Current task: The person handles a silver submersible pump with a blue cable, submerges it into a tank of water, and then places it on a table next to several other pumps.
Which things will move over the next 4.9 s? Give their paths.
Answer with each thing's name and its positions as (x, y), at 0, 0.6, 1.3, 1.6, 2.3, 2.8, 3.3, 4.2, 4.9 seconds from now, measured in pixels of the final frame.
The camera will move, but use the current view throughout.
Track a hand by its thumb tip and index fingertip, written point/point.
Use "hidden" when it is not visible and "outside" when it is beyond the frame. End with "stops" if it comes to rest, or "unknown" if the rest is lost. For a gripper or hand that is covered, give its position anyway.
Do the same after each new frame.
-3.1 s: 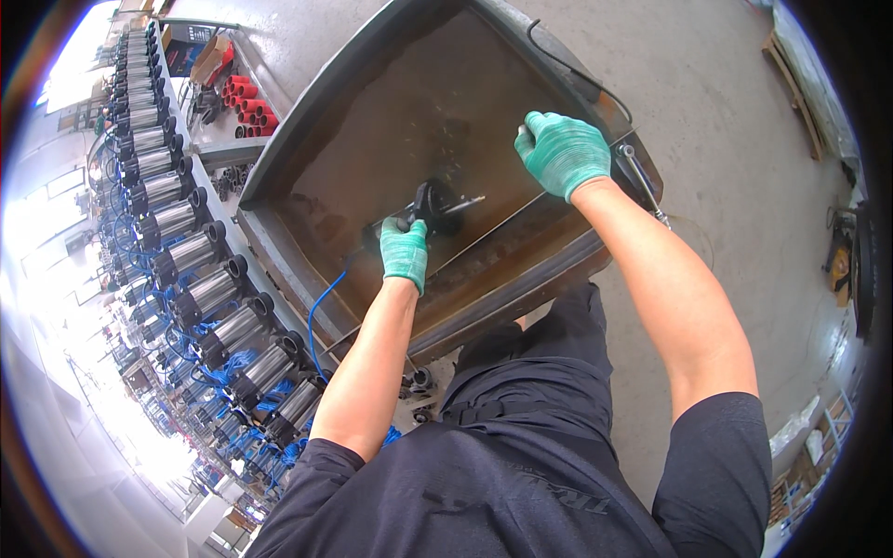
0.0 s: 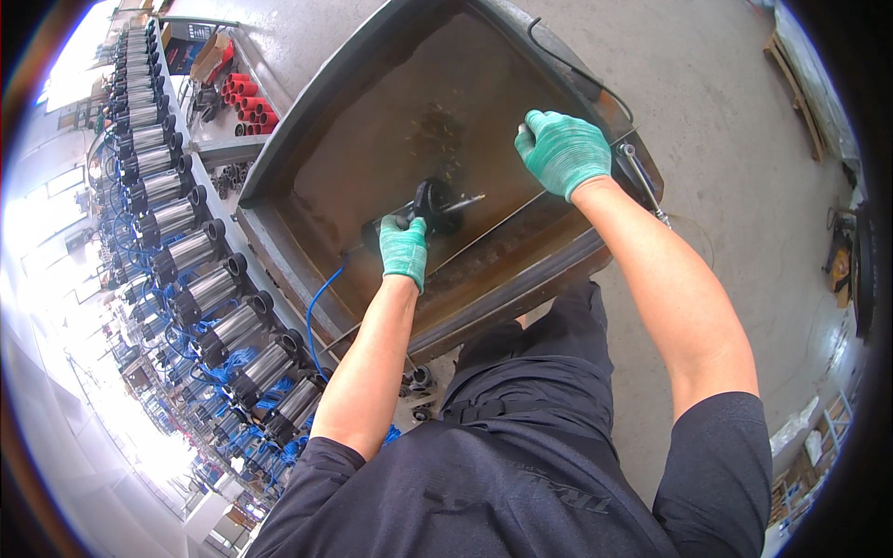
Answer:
silver submersible pump with blue cable: (419, 215) (414, 217) (322, 406) (364, 431) (425, 340) (418, 358) stops
metal rod with T-handle: hidden hidden (287, 371) (343, 403) (377, 349) (390, 337) stops
straight metal rod: (466, 202) (465, 202) (377, 378) (438, 381) (496, 338) (485, 346) (498, 334) (500, 331) (497, 324)
left hand: (421, 217)/(409, 221) (419, 214)/(405, 220) (356, 315)/(341, 343) (428, 334)/(413, 355) (370, 358)/(349, 342) (369, 330)/(384, 341) (371, 337)/(379, 336) (387, 357)/(375, 337) (367, 333)/(377, 331)

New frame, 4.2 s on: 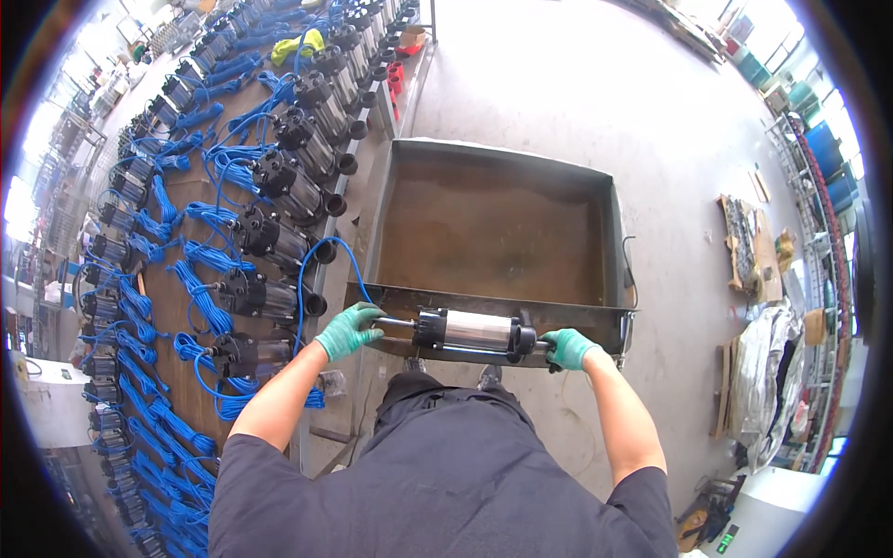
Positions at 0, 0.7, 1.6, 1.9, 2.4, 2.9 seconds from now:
metal rod with T-handle: (392, 322) (397, 320) (367, 301) (343, 290) (377, 299) hidden
straight metal rod: (547, 345) (552, 337) (585, 342) (618, 336) stops
left hand: (385, 333)/(384, 313) (386, 304)/(386, 311) (350, 293)/(356, 304) (338, 289)/(332, 288) (360, 263)/(357, 256) (271, 273)/(303, 283)
right hand: (551, 353)/(542, 346) (564, 322)/(553, 329) (593, 357)/(592, 357) (615, 351)/(615, 353) (585, 323)/(594, 317) (537, 339)/(533, 320)

